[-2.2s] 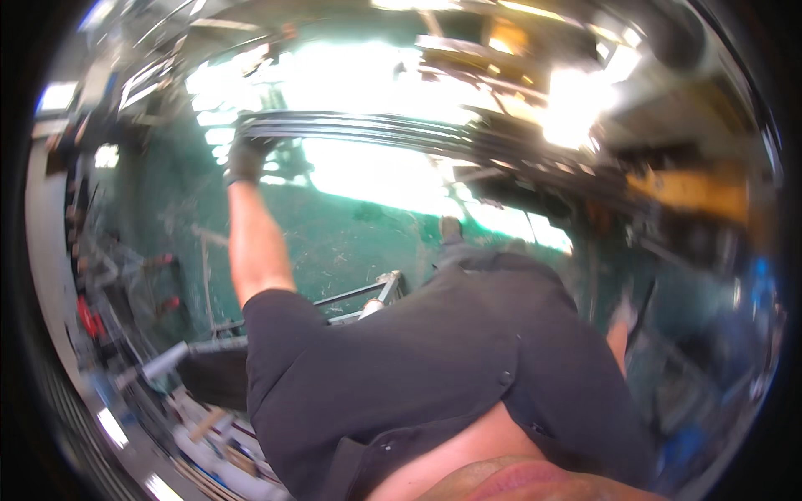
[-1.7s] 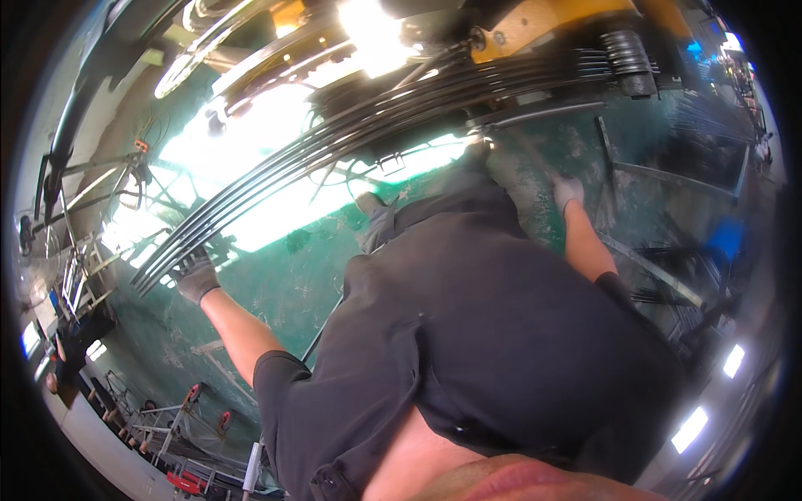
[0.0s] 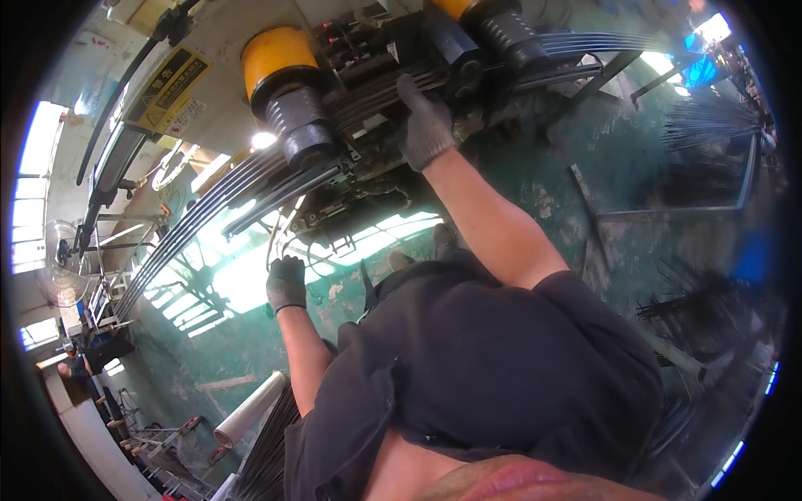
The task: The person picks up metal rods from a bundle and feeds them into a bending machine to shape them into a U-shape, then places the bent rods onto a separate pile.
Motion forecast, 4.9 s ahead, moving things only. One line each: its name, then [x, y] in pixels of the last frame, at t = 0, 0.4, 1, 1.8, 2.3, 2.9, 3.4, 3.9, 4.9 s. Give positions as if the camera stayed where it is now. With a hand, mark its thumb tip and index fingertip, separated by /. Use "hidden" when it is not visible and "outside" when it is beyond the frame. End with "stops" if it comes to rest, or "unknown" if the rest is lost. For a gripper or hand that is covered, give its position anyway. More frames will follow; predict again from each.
bunch of dark metal rods: [395, 94] [377, 93] [372, 102] [372, 103] [374, 102] [372, 103] [371, 103] [376, 114] [390, 113]
left hand: [276, 269]/[275, 269] [194, 269]/[205, 260] [71, 202]/[68, 195] unknown
right hand: [402, 81]/[399, 73] [393, 54]/[389, 64] [401, 56]/[393, 57] [389, 78]/[389, 69] [387, 76]/[389, 65] [389, 78]/[390, 68] [388, 81]/[387, 71] [385, 93]/[390, 82] [388, 94]/[388, 88]

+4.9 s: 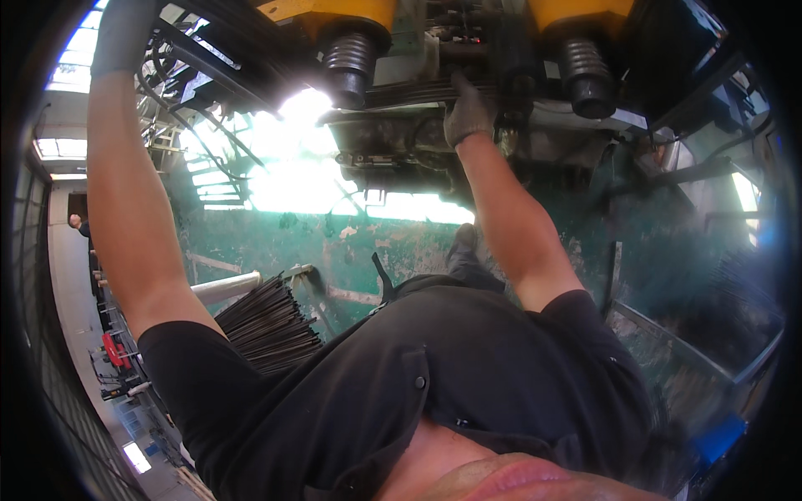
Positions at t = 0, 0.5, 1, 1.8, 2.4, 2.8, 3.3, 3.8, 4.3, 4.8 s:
bunch of dark metal rods: [439, 91] [579, 359] outside hidden hidden hidden hidden hidden hidden hidden
bunch of dark metal rods: hidden hidden hidden hidden hidden hidden hidden hidden [234, 332] [256, 347]
left hand: outside [249, 244]/[259, 219] [498, 378]/[506, 377] [509, 424]/[514, 412] [233, 414]/[229, 413] [229, 413]/[232, 413] [234, 422]/[238, 422] [235, 423]/[239, 422] [235, 421]/[237, 421] [244, 389]/[238, 388]
right hand: [460, 78]/[464, 73] [572, 315]/[573, 315] outside outside [504, 355]/[514, 346] [327, 340]/[322, 319] [264, 301]/[255, 281] [277, 314]/[280, 307] [267, 326]/[272, 315] [292, 342]/[302, 330]

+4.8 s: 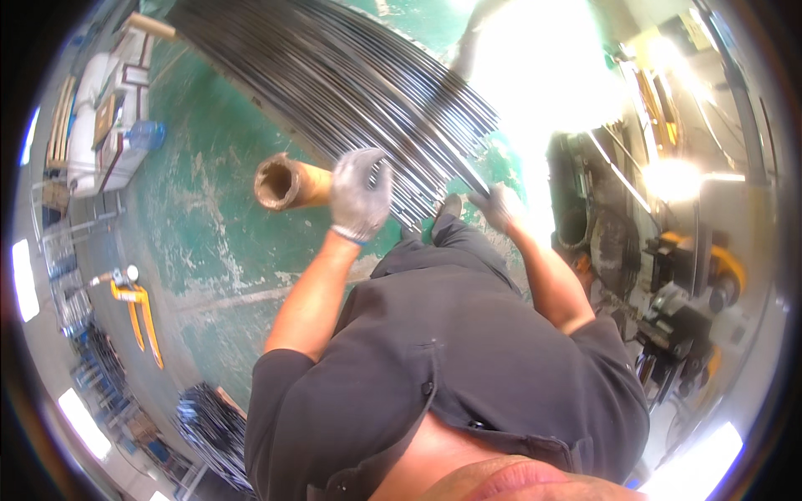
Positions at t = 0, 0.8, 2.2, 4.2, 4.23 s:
bunch of dark metal rods: [407, 123] [503, 249] [698, 251] [699, 227] [699, 223]
left hand: [389, 162]/[383, 149] [474, 168]/[483, 164] [691, 133]/[693, 142] [703, 167]/[700, 177] [701, 159]/[699, 170]
right hand: [474, 199]/[487, 202] [562, 387]/[564, 385] [691, 325]/[688, 323] [715, 290]/[709, 289] [714, 291]/[709, 291]

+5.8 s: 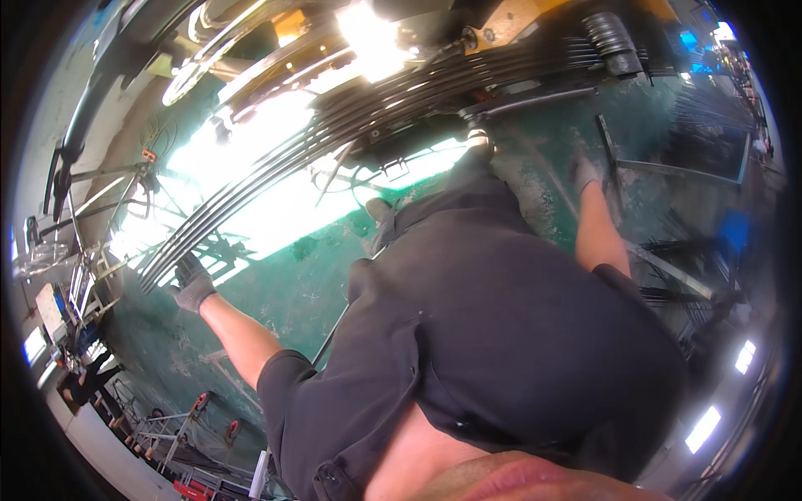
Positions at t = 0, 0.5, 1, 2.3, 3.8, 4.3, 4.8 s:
bunch of dark metal rods: [482, 73] [542, 88] [531, 75] [596, 41] [648, 57] [586, 40] [661, 66]
left hand: [169, 285]/[172, 263] [337, 165]/[348, 154] [430, 115]/[434, 113] [339, 80]/[293, 82] unknown
right hand: [576, 151]/[575, 158] [570, 122]/[570, 125] [577, 122]/[575, 126] [606, 22]/[599, 19] stops

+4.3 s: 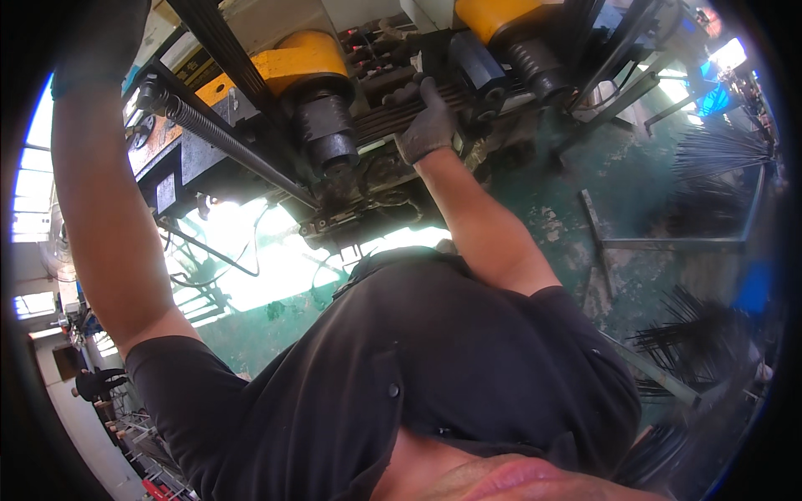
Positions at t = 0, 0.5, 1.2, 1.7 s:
bunch of dark metal rods: [399, 118] [404, 115] [419, 119] [424, 121]
right hand: [428, 78]/[418, 80] [424, 83]/[418, 81] [426, 104]/[420, 98] [423, 103]/[421, 96]

